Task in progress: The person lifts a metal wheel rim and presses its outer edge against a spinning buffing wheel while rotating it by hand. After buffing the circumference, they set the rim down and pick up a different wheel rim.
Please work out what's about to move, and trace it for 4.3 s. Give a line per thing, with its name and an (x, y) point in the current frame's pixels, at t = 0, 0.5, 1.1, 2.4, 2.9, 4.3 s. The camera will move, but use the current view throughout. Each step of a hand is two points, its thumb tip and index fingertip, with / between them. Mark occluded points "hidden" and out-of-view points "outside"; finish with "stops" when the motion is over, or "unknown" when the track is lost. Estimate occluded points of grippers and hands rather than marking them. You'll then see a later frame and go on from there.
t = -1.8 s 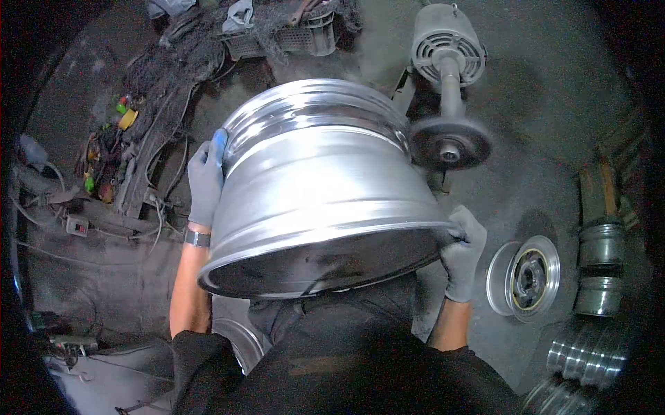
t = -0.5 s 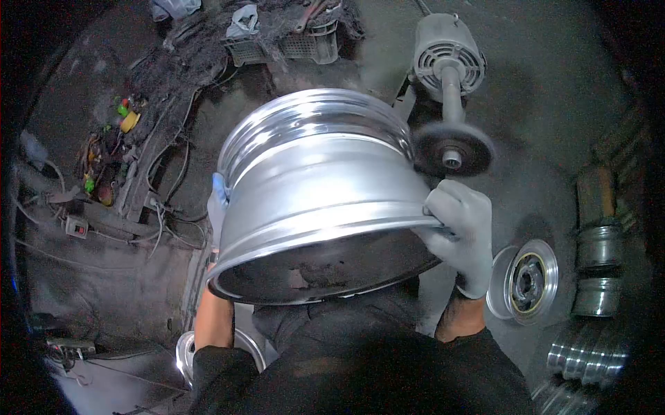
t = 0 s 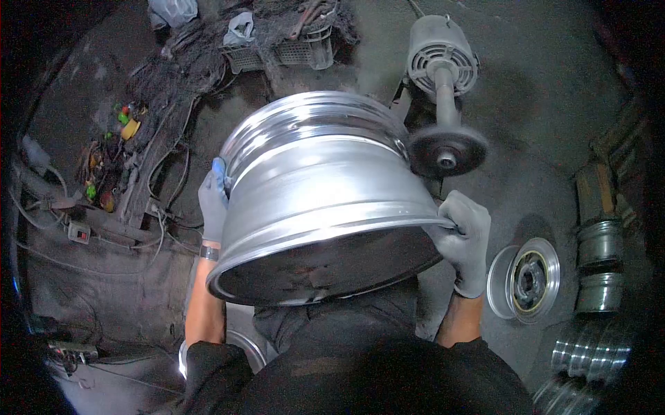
left hand: (219, 162)/(229, 183) (230, 135)/(235, 162) (237, 136)/(237, 158) (221, 148)/(228, 173) (241, 131)/(237, 157) (218, 167)/(230, 172)
right hand: (417, 223)/(445, 220) (432, 227)/(450, 233) (418, 219)/(440, 217) (430, 227)/(448, 228) (435, 225)/(447, 235) (418, 223)/(449, 223)

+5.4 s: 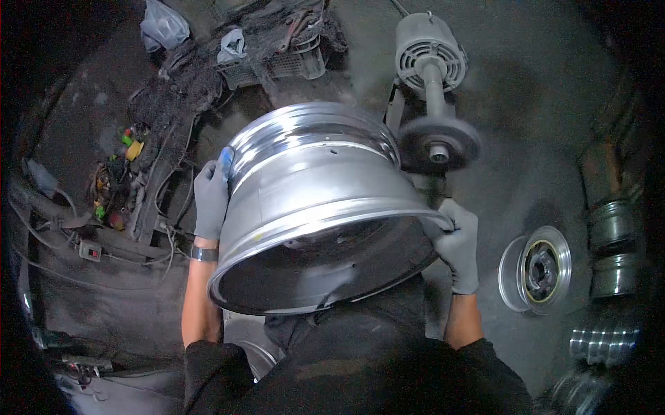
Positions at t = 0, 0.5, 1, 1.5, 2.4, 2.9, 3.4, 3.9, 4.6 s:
large polished silver wheel rim: (322, 205) (313, 203) (317, 199) (325, 200) (329, 202) (317, 198) (317, 200) (324, 200) (334, 199)
left hand: (225, 154)/(230, 176) (223, 208)/(243, 199) (217, 196)/(240, 190) (216, 172)/(227, 192) (242, 135)/(237, 163) (227, 147)/(233, 158) (215, 182)/(229, 199) (222, 158)/(230, 180) (261, 122)/(248, 149)
right hand: (423, 219)/(443, 224) (387, 214)/(403, 199) (399, 218)/(426, 210) (422, 224)/(442, 226) (428, 231)/(436, 236) (407, 220)/(420, 205) (412, 215)/(431, 214) (429, 222)/(444, 222) (436, 233)/(436, 238)

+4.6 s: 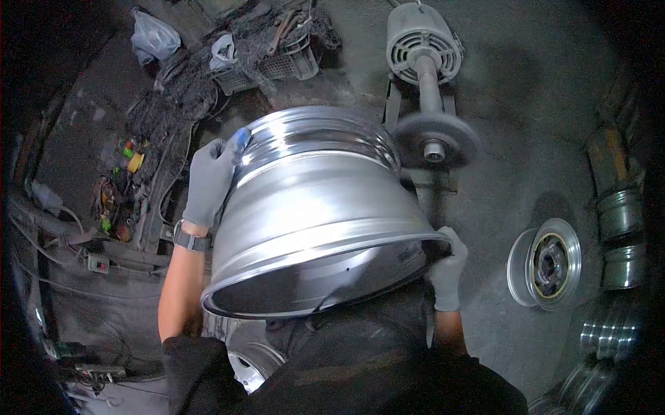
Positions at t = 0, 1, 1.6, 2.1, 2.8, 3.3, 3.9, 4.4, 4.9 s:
large polished silver wheel rim: (320, 210) (304, 209) (307, 210) (314, 211) (298, 212) (303, 210) (313, 211) (313, 210) (302, 210)
left hand: (240, 136)/(232, 163) (211, 202)/(226, 208) (205, 184)/(218, 201) (214, 161)/(216, 187) (210, 177)/(216, 174) (202, 194)/(224, 200) (210, 167)/(218, 189) (221, 154)/(225, 174) (208, 195)/(219, 196)
right hand: (433, 237)/(433, 242) (388, 233)/(412, 220) (412, 231)/(432, 231) (435, 241)/(441, 238) (381, 241)/(382, 217) (399, 238)/(412, 221) (425, 230)/(441, 236) (422, 236)/(434, 233) (391, 239)/(396, 217)

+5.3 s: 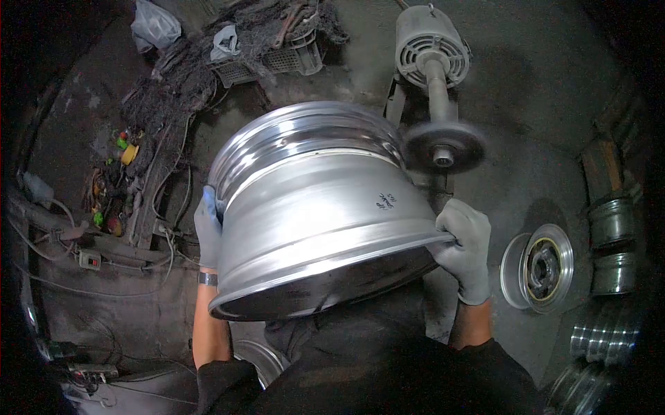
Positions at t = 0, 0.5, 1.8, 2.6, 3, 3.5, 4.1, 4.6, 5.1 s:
left hand: (207, 188)/(224, 201) (212, 173)/(229, 181) (211, 214)/(233, 202) (212, 166)/(224, 187) (225, 149)/(227, 178) (216, 209)/(226, 202) (207, 183)/(221, 201) (224, 153)/(226, 184) (213, 160)/(222, 172)
right hand: (423, 230)/(446, 230) (438, 242)/(450, 236) (407, 250)/(415, 228) (435, 240)/(450, 240) (441, 234)/(452, 241) (401, 248)/(419, 229) (435, 244)/(449, 234) (435, 236)/(451, 243) (396, 243)/(411, 229)

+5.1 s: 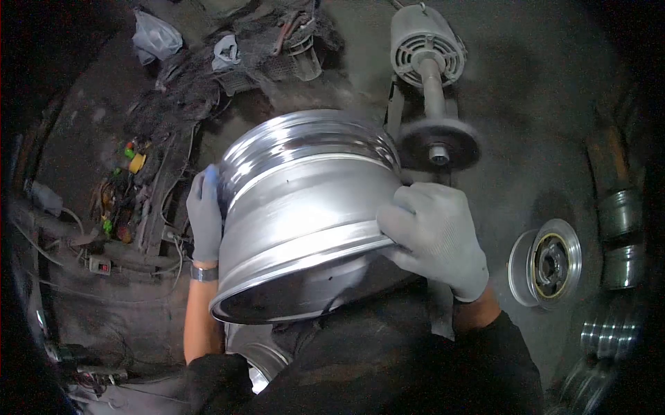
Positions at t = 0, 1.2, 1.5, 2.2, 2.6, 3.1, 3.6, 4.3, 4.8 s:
large polished silver wheel rim: (313, 214) (329, 211) (328, 212) (311, 214) (319, 211) (314, 212) (324, 216) (309, 215) (318, 214)
left hand: (212, 166)/(222, 178) (220, 160)/(228, 180) (228, 151)/(229, 178) (216, 213)/(234, 206) (207, 198)/(224, 206) (204, 189)/(217, 207) (220, 159)/(226, 183) (214, 218)/(232, 210) (207, 197)/(223, 204)
right hand: (385, 240)/(397, 226) (431, 237)/(449, 237) (427, 234)/(445, 235) (403, 247)/(411, 226) (422, 233)/(444, 229) (424, 241)/(434, 229) (432, 237)/(445, 241) (394, 245)/(396, 225) (417, 236)/(437, 227)

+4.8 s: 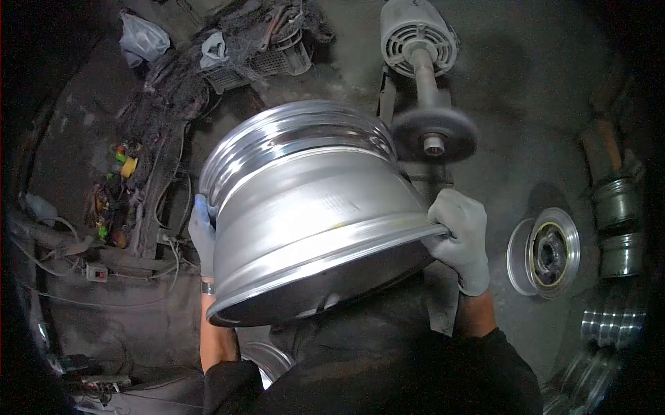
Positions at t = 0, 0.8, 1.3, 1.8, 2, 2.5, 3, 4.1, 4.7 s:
left hand: (198, 198)/(215, 204) (210, 163)/(219, 183) (209, 217)/(227, 207) (196, 193)/(213, 204) (200, 177)/(213, 187) (213, 158)/(216, 185) (235, 219)/(239, 227) (210, 164)/(211, 191) (215, 237)/(229, 231)
right hand: (415, 230)/(435, 221) (401, 232)/(409, 218) (391, 239)/(399, 221) (421, 232)/(437, 223) (434, 229)/(444, 225) (412, 225)/(432, 214) (392, 240)/(392, 219) (405, 238)/(417, 220) (390, 242)/(398, 225)

